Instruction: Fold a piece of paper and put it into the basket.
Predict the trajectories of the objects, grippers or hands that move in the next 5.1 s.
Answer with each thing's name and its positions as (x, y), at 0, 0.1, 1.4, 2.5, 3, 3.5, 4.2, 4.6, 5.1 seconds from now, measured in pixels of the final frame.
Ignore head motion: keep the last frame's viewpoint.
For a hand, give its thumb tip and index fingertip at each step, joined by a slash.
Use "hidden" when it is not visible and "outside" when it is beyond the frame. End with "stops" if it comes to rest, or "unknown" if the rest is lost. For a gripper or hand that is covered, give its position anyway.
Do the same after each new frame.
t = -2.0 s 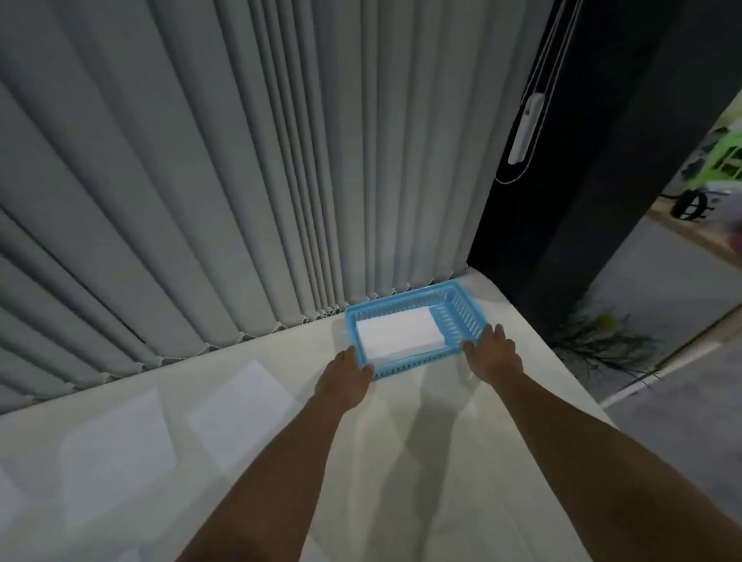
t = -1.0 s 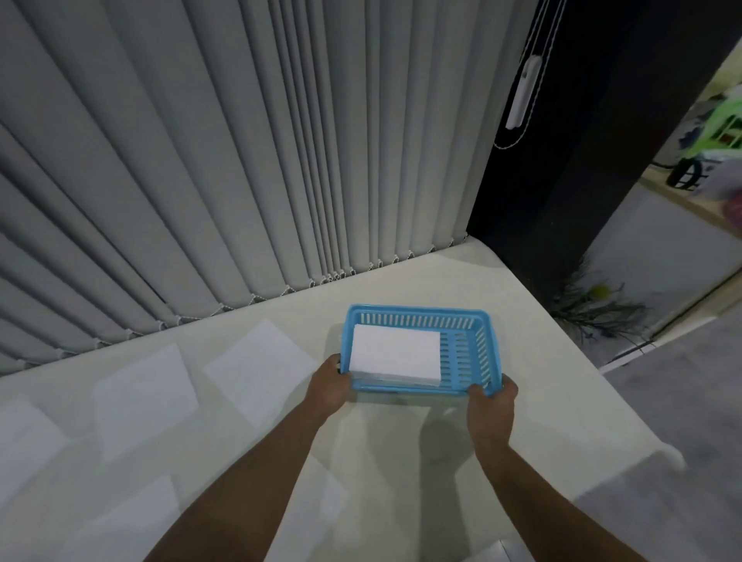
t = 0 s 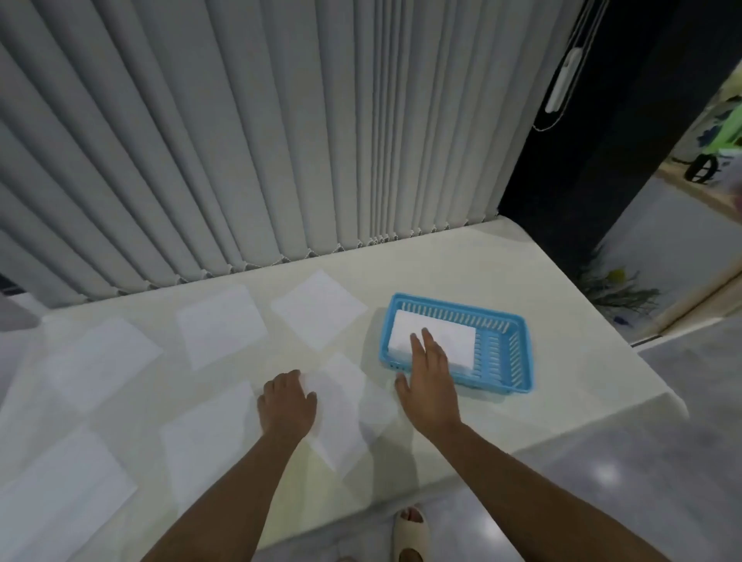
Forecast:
white paper sheet: (342, 411) (342, 411) (322, 413) (328, 428) (363, 368) (394, 352) (429, 332) (432, 340) (431, 341)
left hand: (311, 389)/(295, 370) (306, 397)/(287, 378) (322, 438)/(306, 409) (314, 410)/(310, 398) (335, 353)/(339, 358) (362, 342)/(359, 342) (392, 314)/(392, 315) (373, 324)/(384, 322) (378, 328)/(389, 325)
right hand: (401, 372)/(415, 334) (371, 374)/(379, 335) (341, 401)/(336, 392) (345, 384)/(347, 388) (387, 346)/(392, 367) (413, 356)/(417, 343) (470, 333)/(471, 334) stops

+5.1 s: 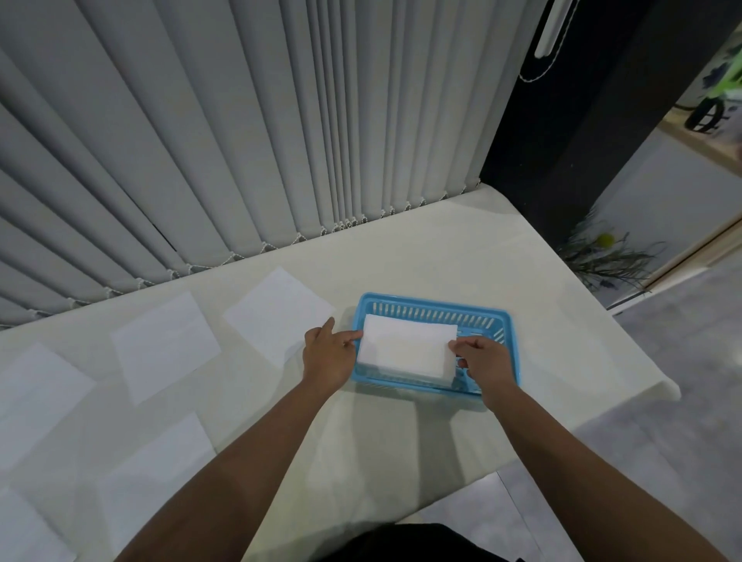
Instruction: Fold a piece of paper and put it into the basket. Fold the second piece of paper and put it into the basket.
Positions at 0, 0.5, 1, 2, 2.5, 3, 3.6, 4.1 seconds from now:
left hand: (346, 338)/(359, 331) (356, 336)/(357, 319) (356, 342)/(357, 323) (373, 356)/(369, 325) (298, 322)/(289, 305) (239, 306)/(240, 295) (230, 302)/(241, 296) (262, 325)/(265, 322)
right hand: (452, 343)/(454, 346) (453, 350)/(455, 349) (452, 356)/(452, 362) (427, 369)/(443, 334) (383, 317)/(399, 287) (290, 289)/(291, 267) (274, 276)/(268, 274) (302, 290)/(298, 296)

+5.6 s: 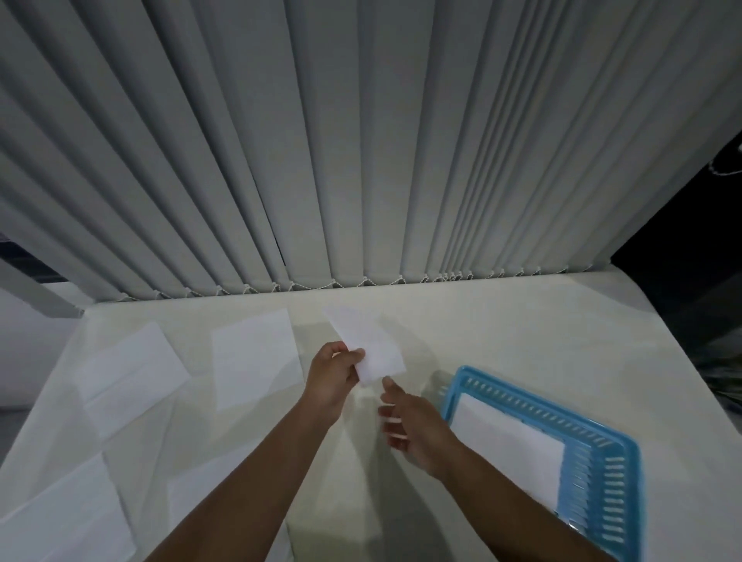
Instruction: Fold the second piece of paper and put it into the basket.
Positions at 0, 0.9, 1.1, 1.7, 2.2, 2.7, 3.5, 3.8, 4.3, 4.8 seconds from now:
white paper sheet: (368, 343) (441, 389) (454, 394) (507, 427) (507, 441) (500, 442) (496, 441) (504, 445) stops
left hand: (363, 351)/(356, 347) (398, 358)/(403, 360) (411, 364)/(418, 368) (461, 396)/(459, 407) (462, 408)/(457, 417) (447, 415)/(445, 408) (442, 417)/(446, 407) (481, 437)/(482, 406) (484, 469)/(490, 456) (488, 473)/(492, 461)
right hand: (382, 379)/(376, 405) (482, 395)/(489, 421) (499, 405)/(503, 429) (569, 438)/(565, 447) (573, 453)/(568, 465) (572, 452)/(568, 464) (564, 449)/(558, 462) (597, 468)/(582, 471) (578, 497)/(566, 505) (573, 503)/(562, 512)

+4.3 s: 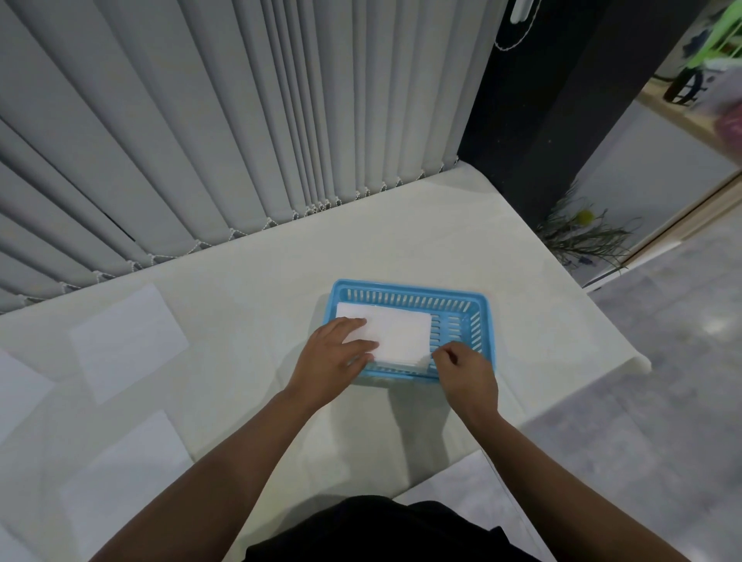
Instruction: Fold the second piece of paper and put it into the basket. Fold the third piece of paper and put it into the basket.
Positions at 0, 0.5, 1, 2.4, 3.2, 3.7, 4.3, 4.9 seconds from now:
blue plastic basket: (409, 331) (409, 331) (409, 331) (408, 334) (279, 370) (265, 386) stops
white paper sheet: (387, 336) (388, 336) (251, 371) stops
left hand: (366, 357)/(370, 345) (370, 359)/(371, 348) (364, 339)/(361, 312) (326, 305)/(346, 312) (176, 347)/(209, 352) (161, 362)/(191, 360) (89, 465)/(77, 437) (87, 489)/(85, 454)
right hand: (443, 350)/(435, 360) (438, 356)/(433, 366) (428, 347)/(434, 322) (462, 327)/(478, 322) (327, 361)/(357, 347) (304, 401)/(357, 378) (153, 460)/(153, 407) (138, 456)/(124, 425)

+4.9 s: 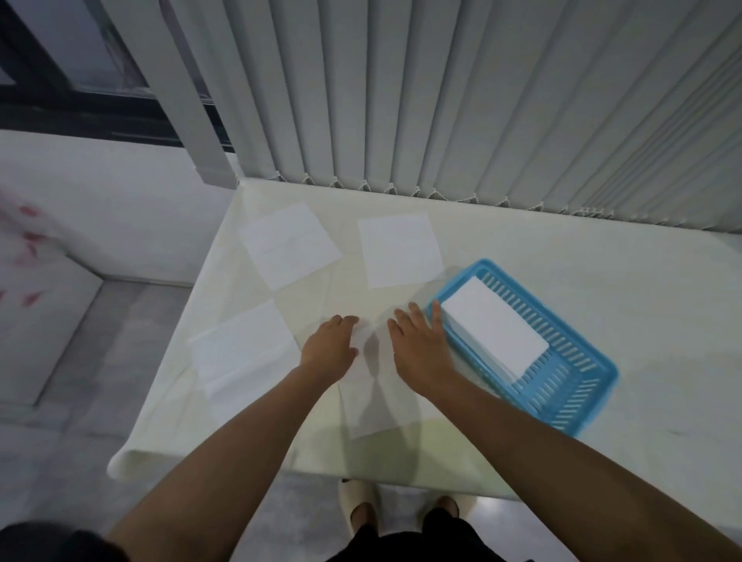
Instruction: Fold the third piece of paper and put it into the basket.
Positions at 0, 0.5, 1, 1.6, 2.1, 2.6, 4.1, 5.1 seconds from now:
white paper sheet: (378, 378) (377, 373) (378, 385) (393, 383) (383, 372) (407, 300) (498, 340) (491, 337)
left hand: (353, 347)/(354, 320) (351, 341)/(353, 339) (369, 392)/(362, 356) (374, 378)/(367, 350) (376, 361)/(371, 351) (403, 304)/(406, 294) (431, 293)/(443, 295) (435, 306)/(445, 302)
right hand: (401, 344)/(394, 314) (405, 348)/(407, 345) (393, 394)/(397, 364) (411, 403)/(426, 364) (446, 407)/(439, 410) (422, 336)/(416, 336) (549, 356)/(548, 363) (538, 357)/(536, 364)

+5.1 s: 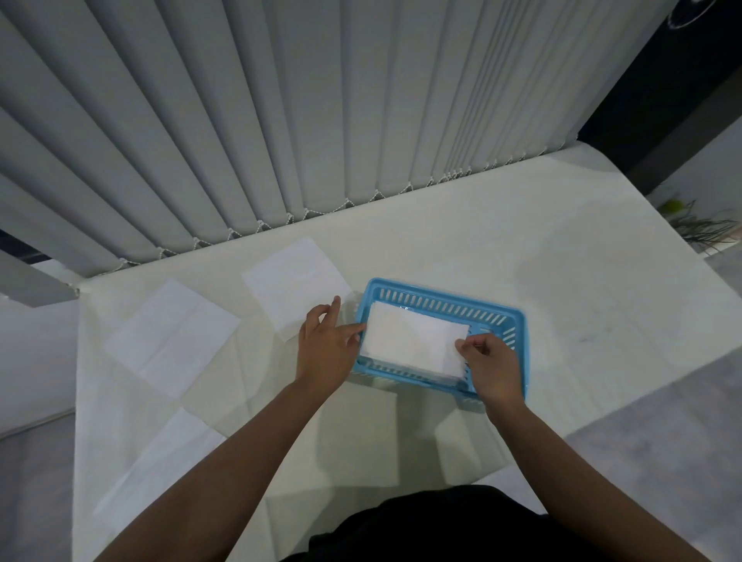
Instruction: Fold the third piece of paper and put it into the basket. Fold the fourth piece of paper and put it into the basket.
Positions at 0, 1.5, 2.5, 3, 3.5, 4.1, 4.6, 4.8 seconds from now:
white paper sheet: (296, 285) (296, 285) (296, 285) (296, 285) (296, 286) (308, 296) stops
left hand: (353, 334)/(361, 324) (375, 337)/(372, 304) (333, 305)/(315, 282) (271, 277)/(260, 258) (265, 272)/(265, 261) (284, 314)/(289, 302) (292, 279)/(286, 281) (290, 283)/(288, 290)
right hand: (461, 339)/(461, 347) (460, 342)/(474, 331) (406, 313)/(419, 281) (321, 259)/(321, 242) (306, 256)/(297, 225) (331, 288)/(334, 292) (339, 287)/(330, 276) (342, 281)/(331, 280)

